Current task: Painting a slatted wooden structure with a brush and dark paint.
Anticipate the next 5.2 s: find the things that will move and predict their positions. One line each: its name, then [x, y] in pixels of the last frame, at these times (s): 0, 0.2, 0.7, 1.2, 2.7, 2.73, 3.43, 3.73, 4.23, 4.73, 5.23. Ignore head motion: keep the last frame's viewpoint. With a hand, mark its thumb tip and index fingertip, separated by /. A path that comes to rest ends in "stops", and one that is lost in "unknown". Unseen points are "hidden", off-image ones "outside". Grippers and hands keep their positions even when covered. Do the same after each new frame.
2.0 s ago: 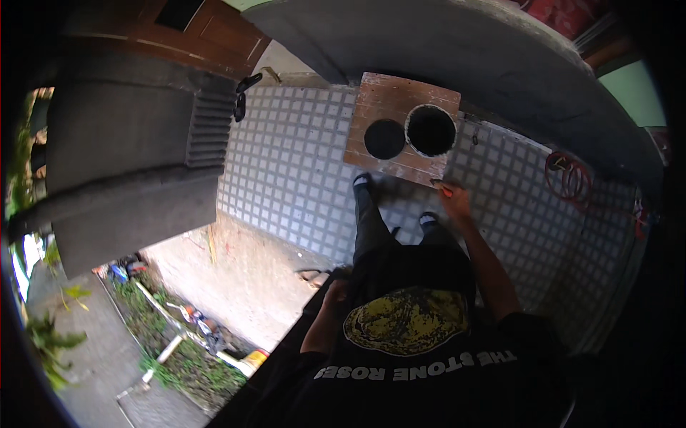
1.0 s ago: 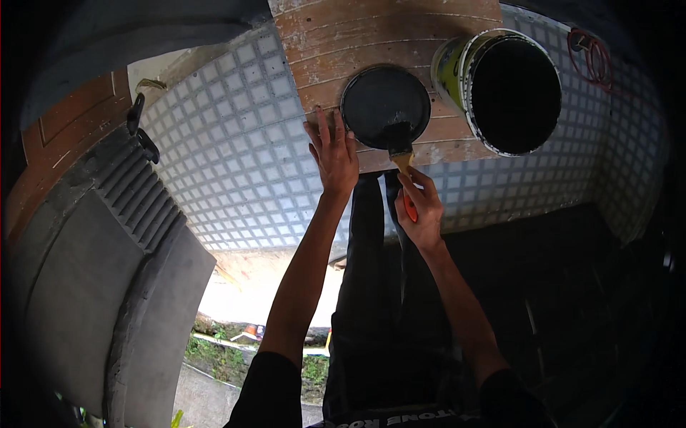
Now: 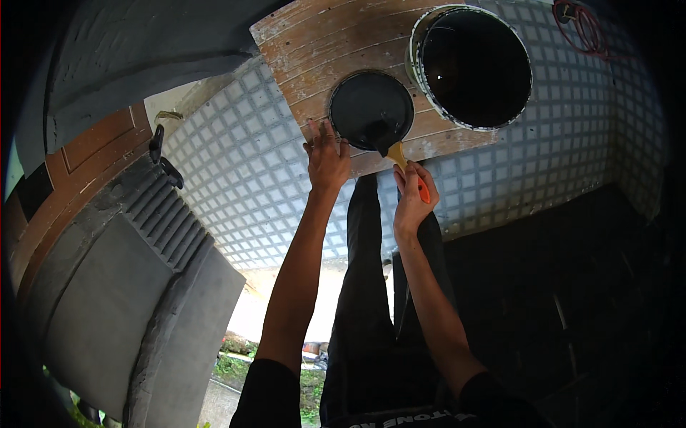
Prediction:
paintbrush with orange and yellow handle: [400, 158] [398, 161] [400, 163] [438, 211] hidden hidden hidden hidden hidden hidden hidden
left hand: [345, 140]/[324, 120] [346, 142]/[327, 120] [341, 155]/[327, 118] [294, 200]/[285, 178] unknown
right hand: [412, 167]/[407, 161] [409, 172]/[406, 165] [410, 173]/[408, 165] [454, 228]/[444, 211] unknown

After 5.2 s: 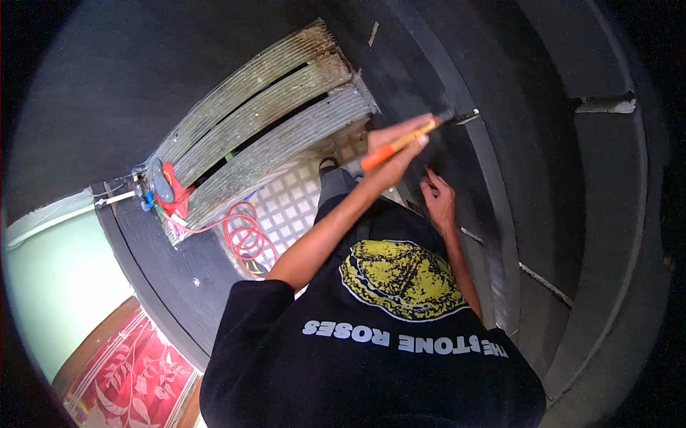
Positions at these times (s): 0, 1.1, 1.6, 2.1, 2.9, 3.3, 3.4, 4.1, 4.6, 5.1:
paintbrush with orange and yellow handle: [416, 135] [363, 65] [370, 66] [394, 83] [374, 73] [354, 80] [369, 71] [398, 120] [410, 103] [424, 122]
left hand: [417, 136]/[420, 119] [378, 69]/[375, 57] [385, 76]/[384, 65] [398, 91]/[396, 75] [386, 75]/[383, 66] [366, 77]/[358, 66] [386, 76]/[377, 61] [407, 118]/[407, 104] [412, 90]/[416, 84] [433, 116]/[437, 114]
right hand: [424, 184]/[426, 167] [428, 190]/[431, 171] [426, 184]/[428, 164] [424, 175]/[425, 157] [425, 168]/[428, 150] [425, 174]/[428, 157] [424, 174]/[427, 157] [421, 170]/[422, 153] [491, 159]/[495, 136] [522, 186]/[530, 170]

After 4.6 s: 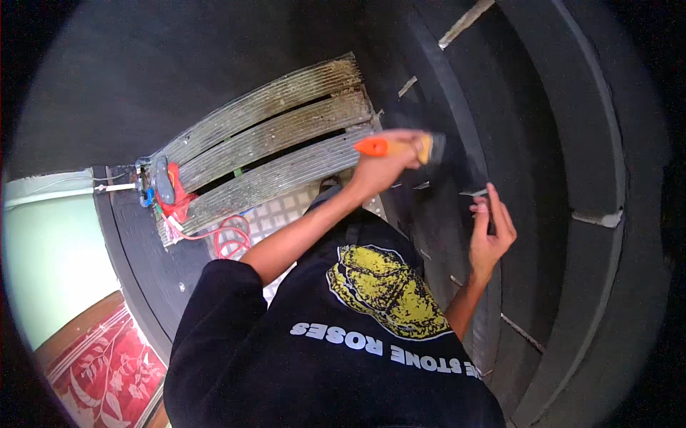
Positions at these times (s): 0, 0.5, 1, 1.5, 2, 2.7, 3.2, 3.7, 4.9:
paintbrush with orange and yellow handle: [412, 148] [423, 166] [419, 172] [419, 176] [408, 150] [425, 115] [417, 157] [408, 162] [384, 102]
left hand: [415, 136]/[419, 130] [431, 162]/[436, 160] [425, 169]/[430, 160] [421, 168]/[426, 159] [416, 147]/[418, 141] [429, 124]/[436, 114] [426, 153]/[430, 140] [414, 153]/[419, 144] [398, 105]/[401, 106]
right hand: [481, 205]/[486, 184] [508, 231]/[517, 216] [509, 239]/[521, 224] [507, 244]/[520, 229] [508, 249]/[521, 234] [505, 251]/[518, 237] [505, 254]/[518, 242] [506, 259]/[518, 248] [505, 251]/[518, 237]

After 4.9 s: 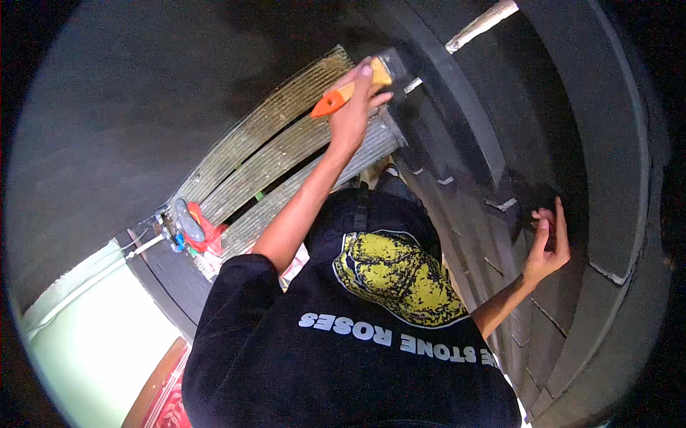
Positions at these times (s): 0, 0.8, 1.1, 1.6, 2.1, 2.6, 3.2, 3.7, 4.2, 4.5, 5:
paintbrush with orange and yellow handle: [364, 81] [448, 182] [378, 90] [416, 168] [416, 157] [345, 78] [353, 109] [313, 70] [370, 89] [377, 101] [410, 106]
left hand: [381, 80]/[386, 78] [454, 183]/[461, 166] [392, 91]/[383, 69] [426, 173]/[431, 146] [427, 165]/[428, 135] [362, 83]/[360, 66] [369, 109]/[372, 96] [309, 63]/[316, 55] [353, 85]/[366, 78] [373, 96]/[385, 89] [412, 105]/[418, 95]
right hand: [545, 217]/[557, 198] [544, 212]/[553, 193] [541, 199]/[551, 179] [531, 166]/[538, 140] [510, 122]/[506, 87] [513, 127]/[507, 91] [513, 138]/[506, 101] [496, 148]/[487, 110] [507, 156]/[503, 121] [515, 170]/[518, 136] [516, 185]/[522, 156]

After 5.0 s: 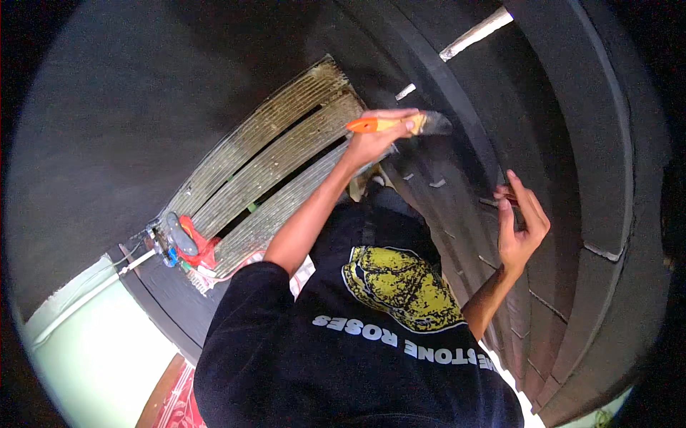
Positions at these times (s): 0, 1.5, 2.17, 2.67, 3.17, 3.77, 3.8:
paintbrush with orange and yellow handle: [404, 124] [384, 103] [391, 172] [403, 170] [397, 117] [415, 157] [415, 149]
left hand: [406, 123]/[411, 113] [398, 115]/[395, 103] [394, 188]/[396, 159] [332, 117]/[342, 76] [349, 37]/[374, 9] [339, 27]/[372, 8] [340, 27]/[373, 8]
right hand: [505, 198]/[511, 171] [497, 201]/[502, 176] [399, 167]/[384, 164] [408, 170]/[392, 163] [390, 114]/[385, 109] [410, 142]/[409, 135] [410, 135]/[409, 129]

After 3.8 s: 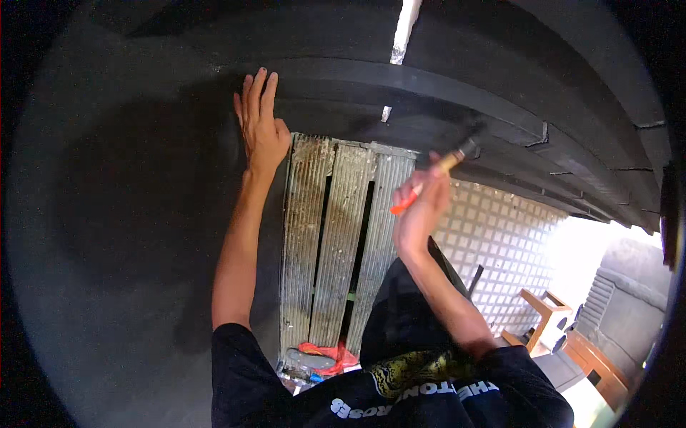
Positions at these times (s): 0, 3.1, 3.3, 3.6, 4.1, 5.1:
paintbrush with orange and yellow handle: [445, 165] [360, 153] [351, 149] [339, 151] [429, 164] [337, 141]
left hand: [268, 117]/[273, 74] [360, 159]/[348, 139] [350, 157]/[342, 148] [344, 156]/[335, 142] [434, 175]/[425, 148] [354, 146]/[351, 149]
right hand: [431, 159]/[420, 149] [389, 224]/[396, 198] [385, 227]/[392, 201] [381, 227]/[388, 204] [378, 223]/[391, 199] [384, 223]/[386, 202]

